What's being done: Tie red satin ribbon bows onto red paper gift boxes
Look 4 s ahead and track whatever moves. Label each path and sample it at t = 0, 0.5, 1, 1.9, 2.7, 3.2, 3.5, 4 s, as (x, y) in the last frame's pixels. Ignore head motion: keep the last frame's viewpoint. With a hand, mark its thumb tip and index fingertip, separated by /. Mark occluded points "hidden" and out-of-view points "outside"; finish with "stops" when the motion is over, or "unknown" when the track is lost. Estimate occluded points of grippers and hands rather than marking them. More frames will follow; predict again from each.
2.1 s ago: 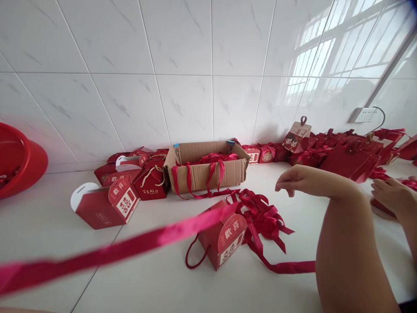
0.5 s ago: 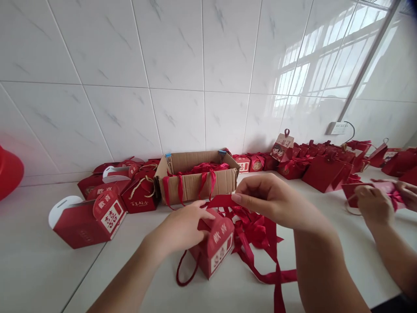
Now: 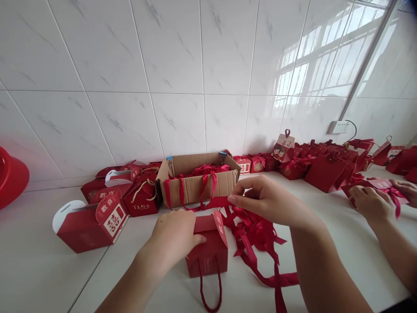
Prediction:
red paper gift box with cord handle: (207, 245) (198, 244) (199, 247) (199, 247) (199, 248) (199, 248) (197, 245) (197, 245)
red satin ribbon: (268, 239) (256, 235) (251, 249) (250, 249) (250, 249) (246, 249) (222, 250) (215, 227)
left hand: (199, 235)/(189, 241) (197, 231)/(199, 219) (209, 232)/(213, 221) (208, 231)/(212, 221) (208, 229)/(213, 221) (209, 221)/(206, 228) (201, 207)/(199, 217) (187, 225)/(183, 221)
right hand: (229, 201)/(243, 209) (230, 200)/(237, 209) (232, 212)/(237, 217) (236, 218)/(243, 223) (236, 218)/(242, 226) (221, 224)/(231, 235) (213, 208)/(216, 214) (229, 176)/(231, 187)

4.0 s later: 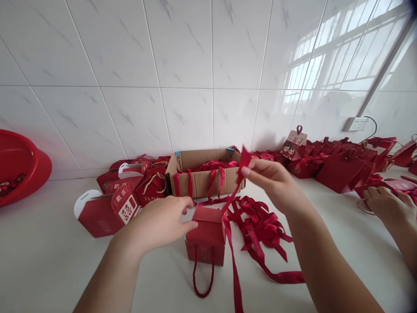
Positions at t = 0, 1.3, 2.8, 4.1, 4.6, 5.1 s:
red paper gift box with cord handle: (207, 236) (210, 237) (216, 238) (216, 236) (219, 237) (220, 237)
red satin ribbon: (227, 219) (230, 228) (219, 217) stops
left hand: (198, 216)/(193, 213) (198, 208)/(198, 211) (162, 205)/(155, 205) (186, 189)/(174, 201) unknown

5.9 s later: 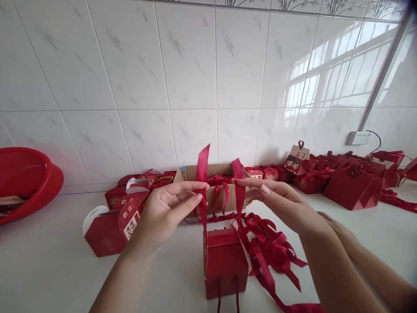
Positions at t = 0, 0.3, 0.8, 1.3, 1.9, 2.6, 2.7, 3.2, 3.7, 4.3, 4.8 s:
red paper gift box with cord handle: (225, 263) (225, 274) (228, 278) (227, 277) (230, 275) (235, 278) (235, 279) (236, 283) (236, 280) (234, 282) (241, 277)
red satin ribbon: (222, 237) (223, 248) (227, 256) (226, 257) (227, 256) (230, 257) (230, 258) (231, 257) (232, 255) (231, 197) (231, 196)
left hand: (201, 195)/(204, 186) (198, 197)/(200, 190) (203, 202)/(200, 187) (204, 204)/(203, 183) (203, 205)/(204, 181) (205, 207)/(213, 191) (206, 207)/(213, 187) (201, 202)/(205, 183) (211, 202)/(217, 192) (226, 203)/(214, 185) (229, 204)/(228, 198)
right hand: (259, 188)/(239, 181) (250, 197)/(246, 193) (244, 210)/(245, 200) (248, 200)/(243, 186) (256, 192)/(250, 180) (255, 192)/(251, 180) (255, 192)/(251, 181) (258, 190)/(257, 178) (253, 194)/(248, 184) (235, 206)/(238, 213) (235, 207)/(235, 195)

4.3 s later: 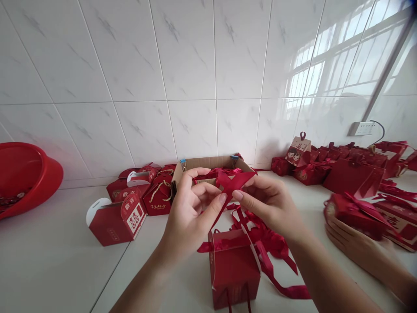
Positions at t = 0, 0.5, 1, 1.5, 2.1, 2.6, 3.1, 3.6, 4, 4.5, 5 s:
red paper gift box with cord handle: (233, 267) (240, 263) (238, 265) (237, 266) (238, 277) (234, 268) (236, 272) (239, 273) (239, 276) (242, 284) (243, 288)
red satin ribbon: (231, 187) (231, 186) (233, 206) (222, 198) (232, 238) (232, 247) (233, 250) (236, 255) (235, 256) (240, 259) (241, 251)
left hand: (226, 193)/(213, 176) (229, 194)/(227, 188) (224, 198)/(222, 190) (217, 196)/(228, 183) (178, 225)/(178, 213) (163, 260)/(171, 252) (220, 260)/(208, 255) (229, 259)/(225, 257) (226, 265)/(212, 260) (226, 264)/(217, 234) (237, 241)/(237, 245)
right hand: (235, 195)/(237, 203) (235, 197)/(235, 185) (245, 201)/(237, 205) (243, 202)/(227, 201) (297, 222)/(288, 221) (315, 241)/(315, 250) (267, 242)/(261, 237) (249, 262)/(267, 270) (259, 253)/(280, 259) (274, 256)/(271, 266) (247, 256)/(240, 245)

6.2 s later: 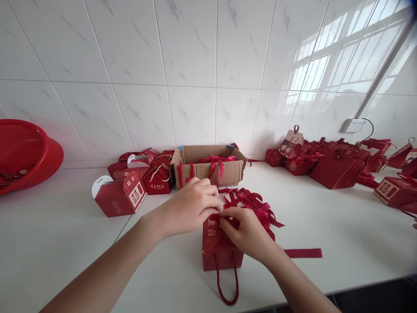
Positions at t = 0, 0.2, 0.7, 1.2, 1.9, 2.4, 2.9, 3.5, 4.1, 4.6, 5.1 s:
red paper gift box with cord handle: (221, 243) (221, 242) (221, 242) (221, 244) (222, 248) (216, 255) (216, 259) (218, 258) (222, 257) (223, 259) (223, 260)
red satin ribbon: (221, 214) (221, 211) (219, 214) (219, 218) (219, 222) (221, 223) (224, 229) (231, 236) (227, 241) (231, 244) (225, 240)
left hand: (217, 207)/(223, 220) (220, 194)/(220, 201) (217, 217)/(214, 221) (218, 223)/(214, 222) (213, 221)/(214, 226) (214, 232)/(213, 225) (217, 233)/(220, 237) (215, 234)/(217, 236) (212, 236)/(219, 240) (222, 238)/(216, 240) (217, 252)/(209, 241)
right hand: (221, 222)/(217, 230) (219, 219)/(224, 233) (221, 213)/(223, 227) (224, 218)/(220, 218) (221, 226)/(221, 235) (218, 229)/(214, 234) (223, 241)/(221, 245) (239, 231)/(232, 226) (235, 230)/(217, 233) (240, 233)/(218, 246) (235, 235)/(218, 246)

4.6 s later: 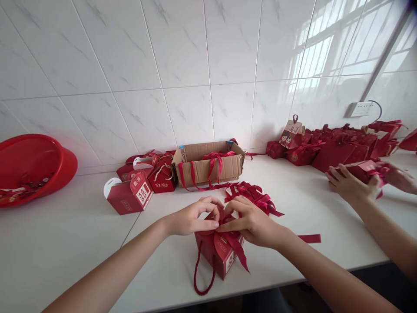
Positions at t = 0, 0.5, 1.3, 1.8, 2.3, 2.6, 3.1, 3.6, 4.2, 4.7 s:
red satin ribbon: (227, 230) (221, 227) (223, 224) (222, 226) (221, 223) (221, 222) (221, 225) (219, 224) (220, 225) (224, 231)
left hand: (218, 226)/(212, 228) (212, 238)/(207, 229) (215, 224)/(212, 228) (215, 235)/(211, 229) (211, 209)/(212, 216) (214, 221)/(213, 223) (216, 219)/(219, 207) (216, 227)/(219, 216) (213, 220)/(209, 220) (216, 227)/(218, 228)

